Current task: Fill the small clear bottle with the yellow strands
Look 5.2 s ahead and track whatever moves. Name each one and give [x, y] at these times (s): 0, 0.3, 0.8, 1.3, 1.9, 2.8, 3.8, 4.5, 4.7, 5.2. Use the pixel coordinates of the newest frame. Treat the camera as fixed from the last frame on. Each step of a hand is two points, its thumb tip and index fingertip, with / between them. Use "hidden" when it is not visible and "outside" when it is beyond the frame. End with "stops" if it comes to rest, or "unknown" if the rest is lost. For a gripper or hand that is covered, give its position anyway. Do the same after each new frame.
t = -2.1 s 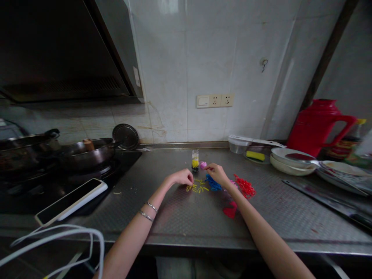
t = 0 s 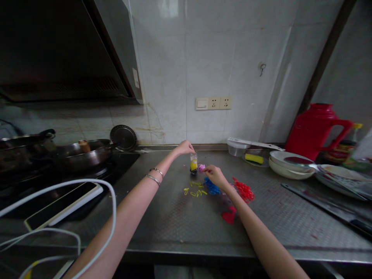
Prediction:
small bunch of yellow strands: [203, 192] [203, 192] [203, 192] [200, 191] [200, 189] [196, 149] hidden hidden hidden hidden
left hand: [195, 153]/[194, 153] [186, 150]/[184, 154] [180, 167]/[180, 172] [178, 167]/[179, 172] [179, 168]/[179, 173] [179, 168]/[179, 174] [179, 169]/[179, 175] [189, 186]/[192, 182] [190, 186]/[192, 186] [189, 183]/[190, 183]
right hand: [207, 172]/[202, 172] [206, 175]/[201, 174] [202, 187]/[197, 186] [205, 193]/[199, 188] [204, 190]/[201, 191] [197, 150]/[196, 149] [200, 161]/[198, 161] [199, 185]/[192, 180] stops

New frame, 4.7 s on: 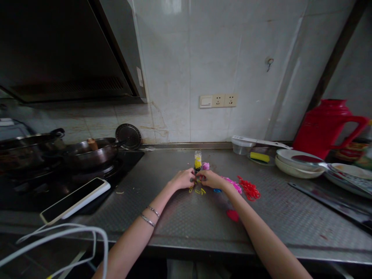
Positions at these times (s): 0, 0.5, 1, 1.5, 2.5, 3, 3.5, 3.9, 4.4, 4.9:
small bunch of yellow strands: [196, 181] [195, 181] [191, 165] [197, 150] hidden hidden hidden hidden hidden hidden
small bunch of yellow strands: [191, 189] [191, 189] [191, 189] [191, 189] [192, 188] [192, 187] [191, 185] [195, 152] [198, 150] hidden
left hand: [194, 183]/[196, 183] [194, 180]/[195, 181] [191, 166]/[192, 166] [197, 149]/[197, 150] [191, 189]/[190, 186] [189, 189]/[190, 189] [189, 187]/[190, 186] [192, 153]/[193, 156] [196, 150]/[196, 151] [195, 151]/[196, 152]
right hand: [204, 182]/[196, 179] [203, 180]/[198, 179] [204, 181]/[198, 181] [205, 182]/[199, 181] [207, 188]/[201, 189] [204, 194]/[204, 192] [203, 194]/[202, 194] [203, 194]/[201, 194] [203, 195]/[201, 194] [203, 192]/[201, 192]

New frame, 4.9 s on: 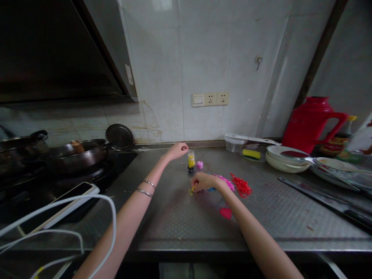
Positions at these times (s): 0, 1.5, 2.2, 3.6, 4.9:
small bunch of yellow strands: [192, 188] [191, 149] hidden hidden hidden
yellow strand loop: [190, 193] [190, 193] [190, 193] [192, 180] hidden
left hand: [188, 150]/[188, 151] [179, 165]/[179, 170] [179, 167]/[179, 168] [192, 181]/[190, 182] [189, 148]/[189, 149]
right hand: [196, 191]/[194, 192] [192, 149]/[192, 148] [196, 156]/[195, 155] [207, 173]/[205, 174] [209, 172]/[206, 171]

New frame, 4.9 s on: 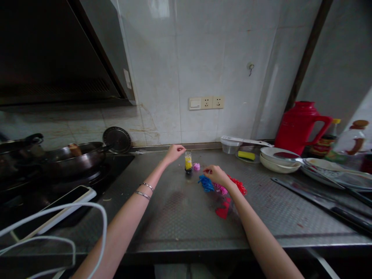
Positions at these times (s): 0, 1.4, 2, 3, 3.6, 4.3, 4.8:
left hand: [186, 150]/[186, 152] [172, 164]/[173, 168] [173, 164]/[174, 168] [176, 167]/[177, 171] [176, 167]/[177, 171] [176, 167]/[177, 171] [180, 167]/[177, 175]
right hand: [205, 174]/[203, 173] [207, 185]/[205, 182] [207, 184]/[204, 184] [202, 172]/[202, 173] [188, 148]/[189, 149] [190, 149]/[190, 150] [206, 164]/[205, 166]

